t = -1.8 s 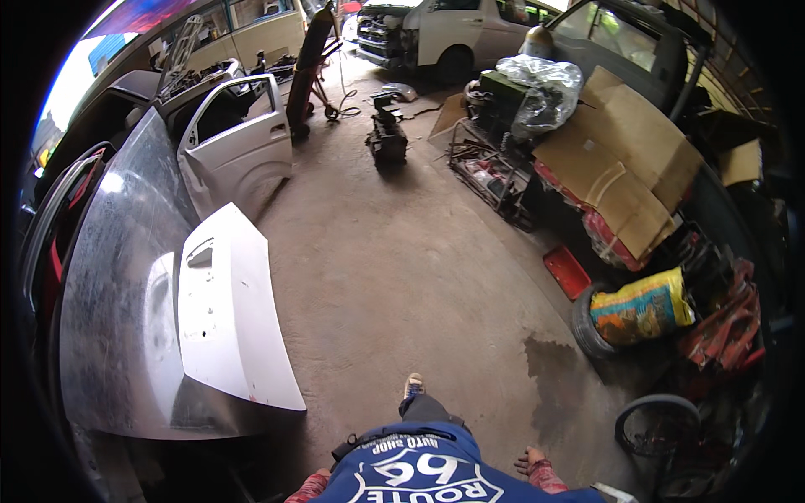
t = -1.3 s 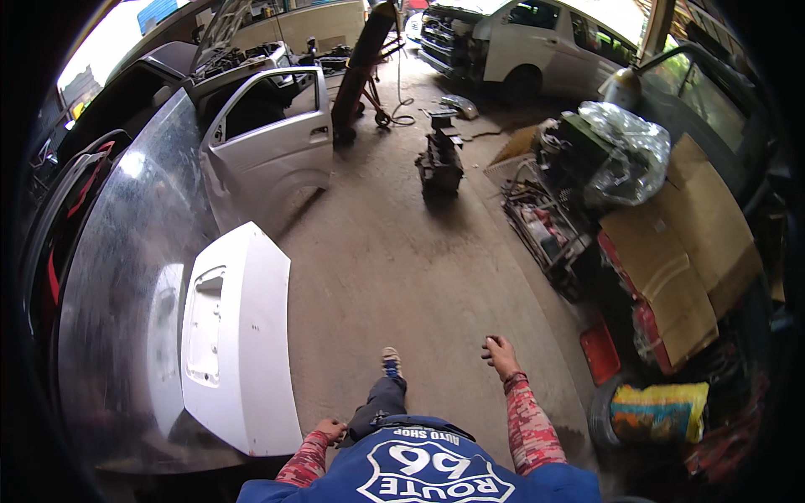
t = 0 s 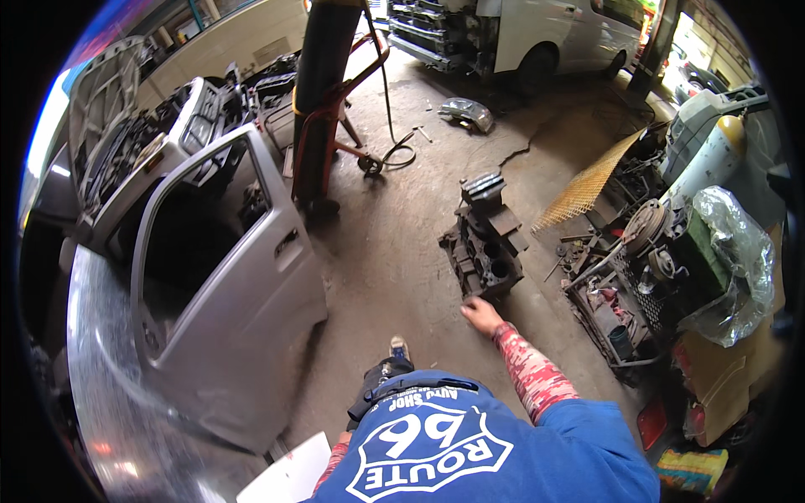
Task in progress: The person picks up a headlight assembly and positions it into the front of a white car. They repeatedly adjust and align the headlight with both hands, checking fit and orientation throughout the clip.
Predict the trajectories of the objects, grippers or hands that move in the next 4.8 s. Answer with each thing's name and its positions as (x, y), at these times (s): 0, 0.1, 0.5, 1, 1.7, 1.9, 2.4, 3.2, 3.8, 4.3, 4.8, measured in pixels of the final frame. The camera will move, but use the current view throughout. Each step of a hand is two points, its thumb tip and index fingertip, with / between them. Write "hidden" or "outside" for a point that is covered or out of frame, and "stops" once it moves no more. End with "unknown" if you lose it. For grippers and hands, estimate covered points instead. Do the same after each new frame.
left hand: (359, 429)/(356, 430) (337, 397)/(336, 400) (312, 266)/(311, 269) (351, 177)/(346, 184) (386, 129)/(381, 135) (402, 126)/(397, 132) (425, 87)/(421, 94) (418, 80)/(411, 85) (428, 58)/(425, 62) (450, 97)/(444, 101) (448, 108)/(444, 117)
right hand: (460, 310)/(464, 304) (478, 324)/(487, 323) (523, 327)/(523, 335) (464, 143)/(464, 148) (486, 162)/(489, 170) (495, 142)/(497, 150) (493, 74)/(493, 77) (448, 89)/(446, 93) (451, 72)/(450, 78) (478, 110)/(475, 117) (491, 137)/(487, 146)

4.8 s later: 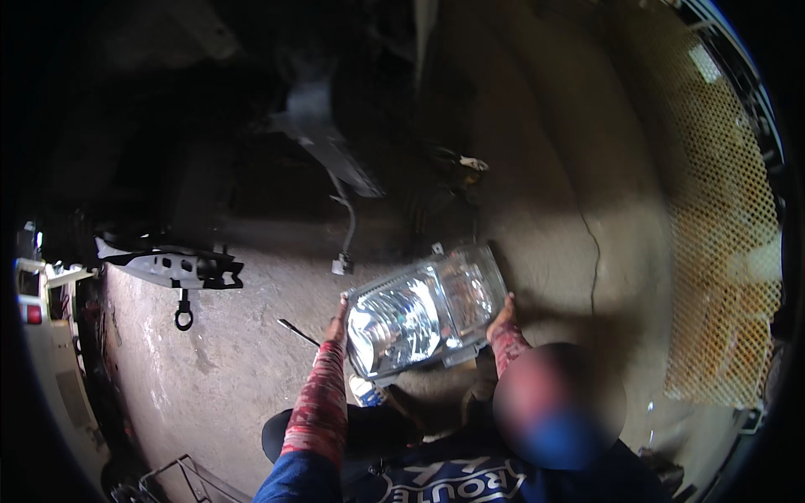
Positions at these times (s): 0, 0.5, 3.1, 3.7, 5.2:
clear headlight assembly: (425, 312) (441, 300) hidden hidden hidden
right hand: (513, 293)/(501, 298) (545, 279)/(521, 277) unknown

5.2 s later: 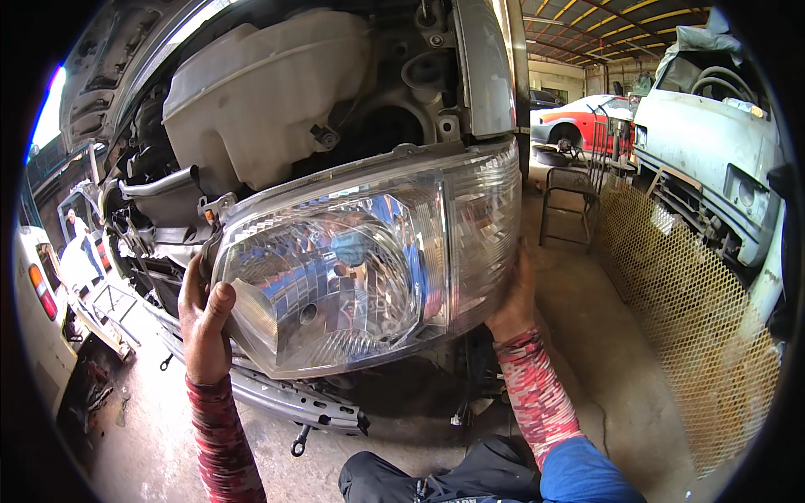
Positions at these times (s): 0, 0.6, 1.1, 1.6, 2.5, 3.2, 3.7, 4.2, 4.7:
clear headlight assembly: (371, 264) (372, 250) (362, 254) (353, 255) (366, 241) (412, 207) (397, 230) (382, 231) (331, 256)
left hand: (224, 282)/(210, 243) (222, 263)/(205, 229) (237, 257)/(214, 237) (254, 262)/(231, 247) (211, 280)/(225, 275) (265, 336)/(242, 316) (256, 337)/(246, 321) (259, 302)/(245, 289) (258, 285)/(263, 279)
right hand: (523, 241)/(497, 228) (522, 235)/(491, 222) (526, 235)/(497, 220) (478, 274)/(518, 226) (422, 268)/(503, 196) (446, 262)/(519, 190) (438, 274)/(520, 192) stops

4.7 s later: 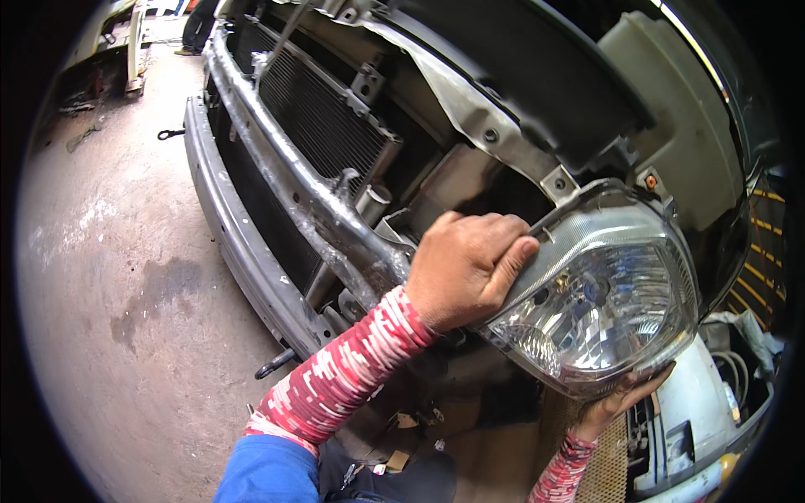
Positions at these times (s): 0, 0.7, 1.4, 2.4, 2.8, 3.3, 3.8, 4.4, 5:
clear headlight assembly: (594, 292) (590, 305) (577, 279) (627, 307) (630, 317) (634, 328) (622, 309) (627, 333) (647, 347)
left hand: (532, 246)/(522, 235) (403, 201)/(402, 176) (463, 148)/(389, 87) (683, 335)/(700, 266) (727, 389)/(753, 314) (688, 334)/(705, 277) (691, 327)/(702, 272) (675, 329)/(696, 292) (665, 329)/(698, 299)
right hand: (637, 375)/(673, 362) (615, 380)/(666, 355) (597, 402)/(625, 382) (596, 396)/(651, 365) unknown

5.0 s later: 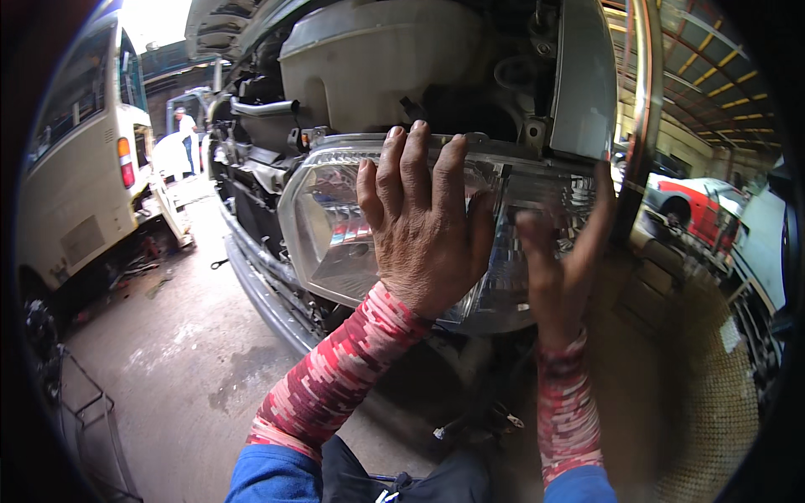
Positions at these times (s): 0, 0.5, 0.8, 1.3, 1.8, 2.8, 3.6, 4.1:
clear headlight assembly: (434, 233) (414, 230) (404, 227) (410, 229) (410, 227) (479, 238) (459, 207) (416, 199)
left hand: (479, 199)/(457, 136) (250, 211)/(233, 187) (298, 196)/(292, 176) (284, 175)/(298, 162) (222, 176)/(229, 160) (485, 133)/(455, 131) (313, 82)/(319, 71) (276, 59)/(294, 56)
right hand: (518, 217)/(601, 169) (510, 182)/(604, 137) (527, 175)/(606, 142) (541, 146)/(607, 126) (479, 195)/(605, 140) (543, 208)/(620, 176) (505, 336)/(507, 301) (470, 404)/(441, 355)

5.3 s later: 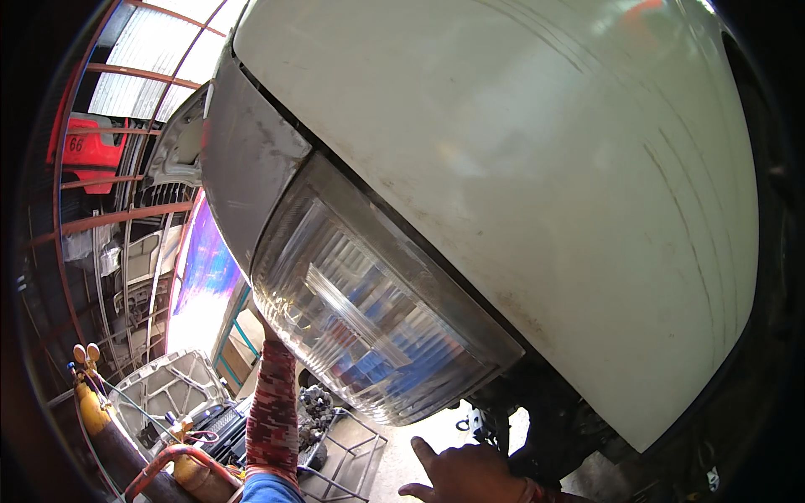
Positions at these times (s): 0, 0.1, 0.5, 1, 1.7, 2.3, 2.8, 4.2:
clear headlight assembly: (371, 302) (375, 302) (359, 308) (415, 278) (355, 318) (318, 343) (340, 333) (370, 328)
left hand: (265, 284)/(279, 265) (264, 288)/(278, 269) (260, 309)/(273, 290) (276, 281)/(273, 258) (252, 287)/(273, 259) (262, 341)/(262, 306) (300, 325)/(285, 295) (301, 316)/(294, 296)
right hand: (404, 490)/(421, 442) (404, 488)/(421, 439) (420, 475)/(432, 448) (418, 455)/(451, 420) (306, 412)/(300, 394) (313, 348)/(282, 308) (429, 426)/(443, 410) (584, 469)/(600, 456)

